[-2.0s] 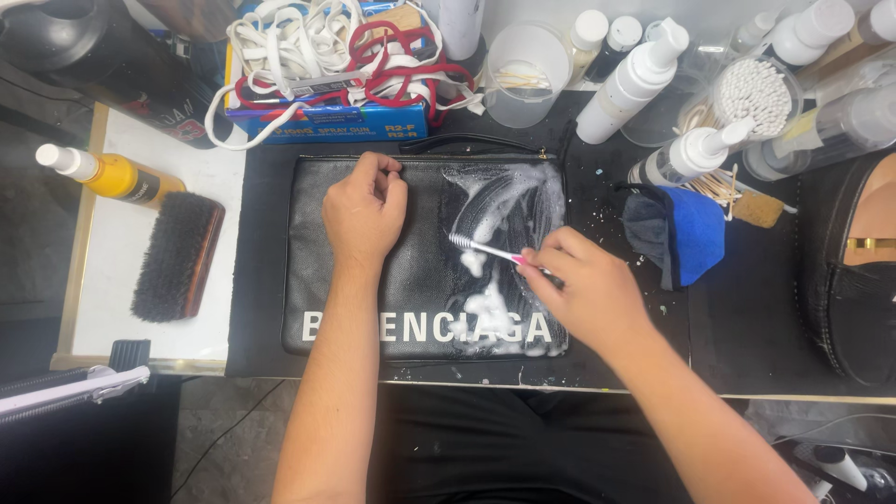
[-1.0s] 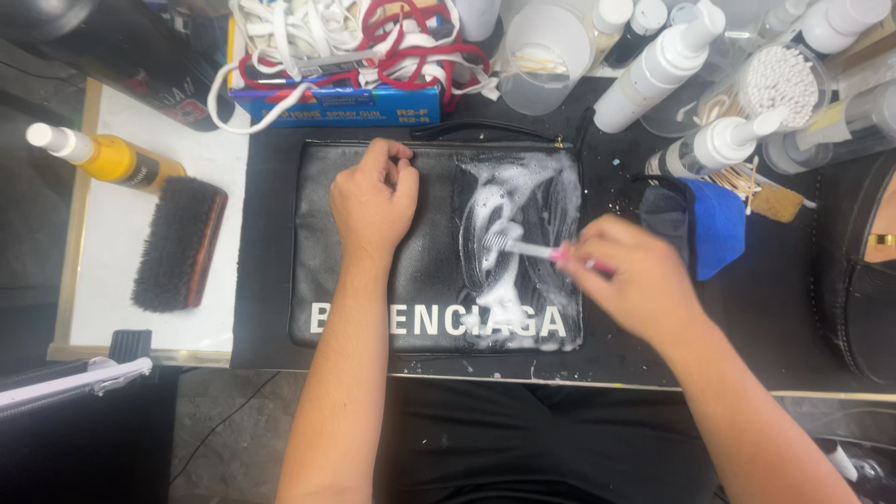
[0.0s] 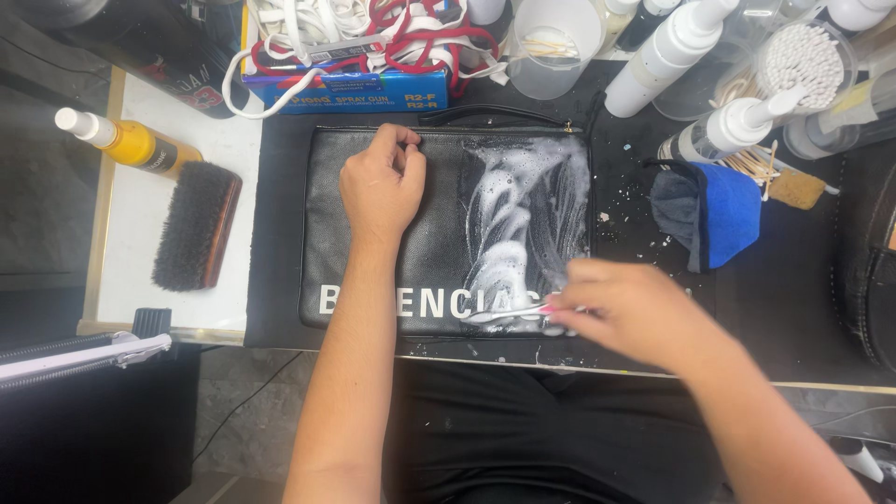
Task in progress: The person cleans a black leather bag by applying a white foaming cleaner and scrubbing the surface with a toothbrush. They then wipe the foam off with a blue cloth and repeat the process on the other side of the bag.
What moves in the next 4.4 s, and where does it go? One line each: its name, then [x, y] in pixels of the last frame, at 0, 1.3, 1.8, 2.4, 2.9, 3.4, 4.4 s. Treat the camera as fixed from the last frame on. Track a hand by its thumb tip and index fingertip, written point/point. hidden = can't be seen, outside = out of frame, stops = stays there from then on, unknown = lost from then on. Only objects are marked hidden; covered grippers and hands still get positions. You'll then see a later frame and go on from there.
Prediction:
pink and white toothbrush: [538, 311] [607, 313] [624, 292] [585, 276] [561, 283] [539, 302] [552, 320]
right hand: [553, 313]/[562, 305] [620, 326]/[618, 310] [633, 309]/[632, 293] [585, 298]/[596, 291] [567, 292]/[585, 289] [557, 296]/[564, 286] [575, 322]/[574, 311]

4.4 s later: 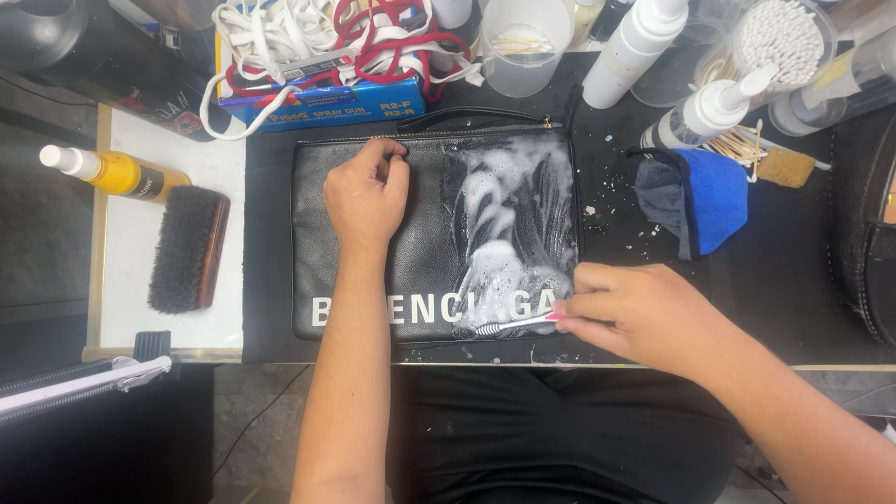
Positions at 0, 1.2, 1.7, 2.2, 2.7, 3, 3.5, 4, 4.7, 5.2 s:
pink and white toothbrush: [543, 318] [508, 249] [511, 174] [516, 188] [506, 215] [505, 215] [528, 273] [511, 309] [509, 307] [568, 291]
right hand: [566, 319]/[565, 307] [523, 254]/[535, 248] [521, 192]/[530, 182] [536, 201]/[546, 192] [523, 220]/[532, 210] [527, 232]/[531, 221] [531, 283]/[543, 276] [533, 312]/[536, 298] [526, 322]/[529, 309] [587, 296]/[592, 280]

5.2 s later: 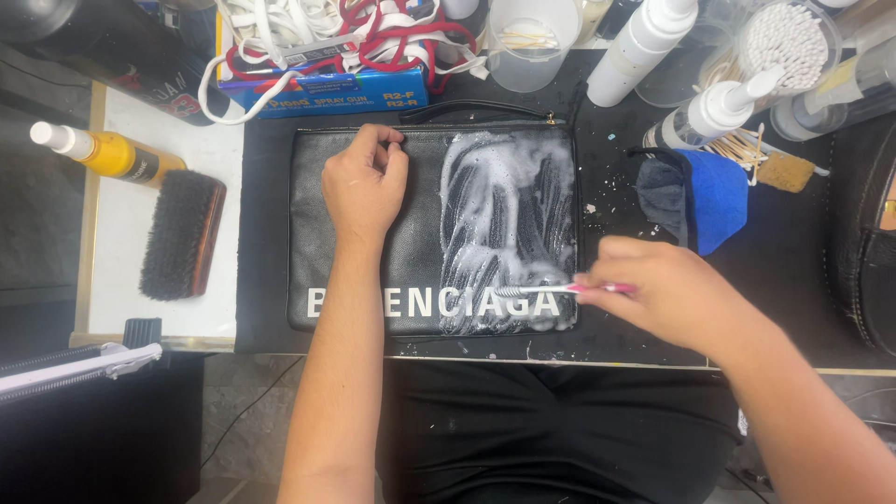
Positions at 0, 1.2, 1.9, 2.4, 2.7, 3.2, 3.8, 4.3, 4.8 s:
pink and white toothbrush: [564, 290] [498, 298] [540, 295] [559, 296] [536, 307] [565, 316] [599, 309] [501, 310] [512, 289]
right hand: [584, 295]/[588, 279] [520, 312]/[521, 299] [558, 308]/[558, 294] [578, 311]/[579, 293] [562, 319]/[564, 304] [591, 330]/[590, 310] [600, 319]/[606, 304] [517, 318]/[524, 305] [519, 308]/[523, 297]

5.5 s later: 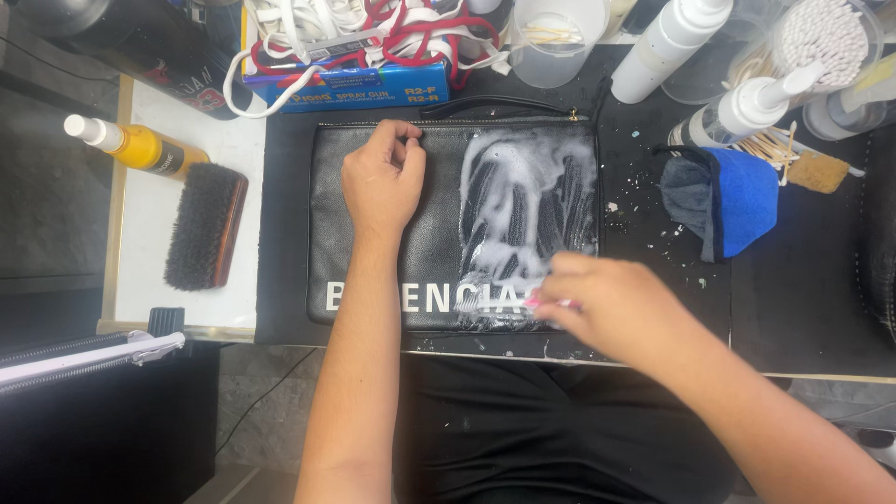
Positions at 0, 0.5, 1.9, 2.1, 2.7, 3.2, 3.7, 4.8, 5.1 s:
pink and white toothbrush: [524, 301] [523, 299] [617, 263] [611, 270] [637, 275] [566, 274] [606, 214] [594, 175] [560, 234]
right hand: [540, 307]/[541, 295] [542, 305]/[545, 293] [623, 290]/[631, 275] [618, 294]/[622, 282] [642, 310]/[645, 298] [594, 276]/[599, 268] [604, 231]/[610, 218] [583, 204]/[594, 196] [569, 238]/[580, 229]

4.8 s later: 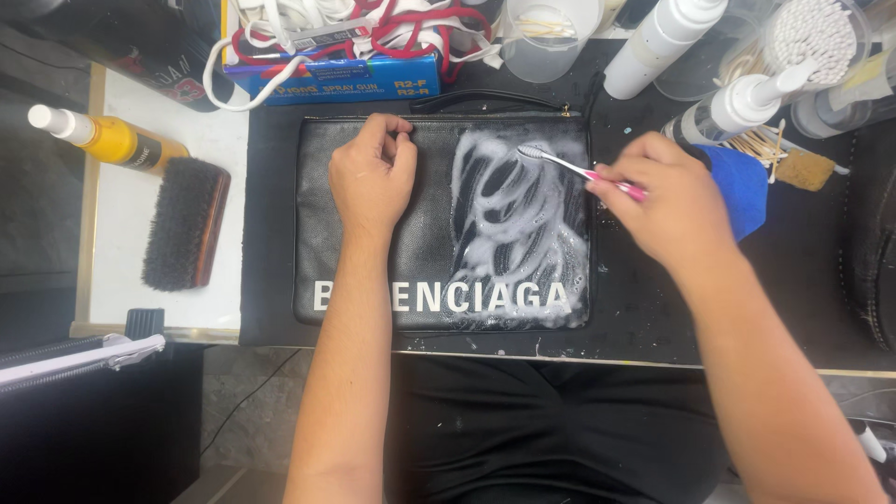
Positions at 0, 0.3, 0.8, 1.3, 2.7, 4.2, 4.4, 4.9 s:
pink and white toothbrush: [584, 174] [550, 233] [584, 210] [596, 217] [607, 222] [502, 288] [536, 257] [523, 309]
right hand: [574, 202]/[584, 195] [559, 236]/[571, 228] [603, 225]/[610, 215] [621, 235]/[613, 210] [622, 240]/[621, 225] [536, 288]/[525, 277] [547, 283]/[540, 271] [545, 304]/[539, 290]

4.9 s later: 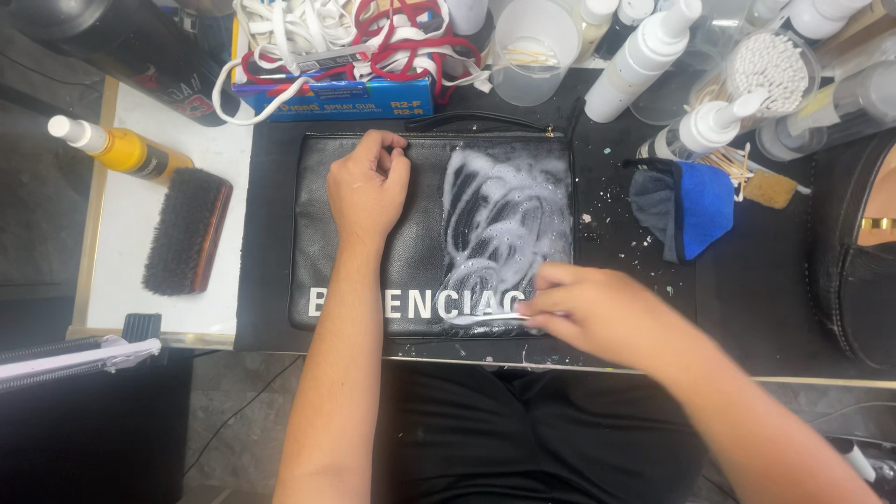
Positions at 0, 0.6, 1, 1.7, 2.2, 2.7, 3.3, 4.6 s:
pink and white toothbrush: [515, 316] [499, 307] [511, 319] [583, 307] [581, 321] [581, 249] [556, 250] [544, 218]
right hand: [537, 311]/[531, 298] [525, 314]/[520, 302] [542, 321]/[536, 310] [589, 313]/[590, 300] [606, 323]/[596, 307] [591, 279]/[579, 260] [556, 263]/[547, 246] [551, 229]/[548, 216]

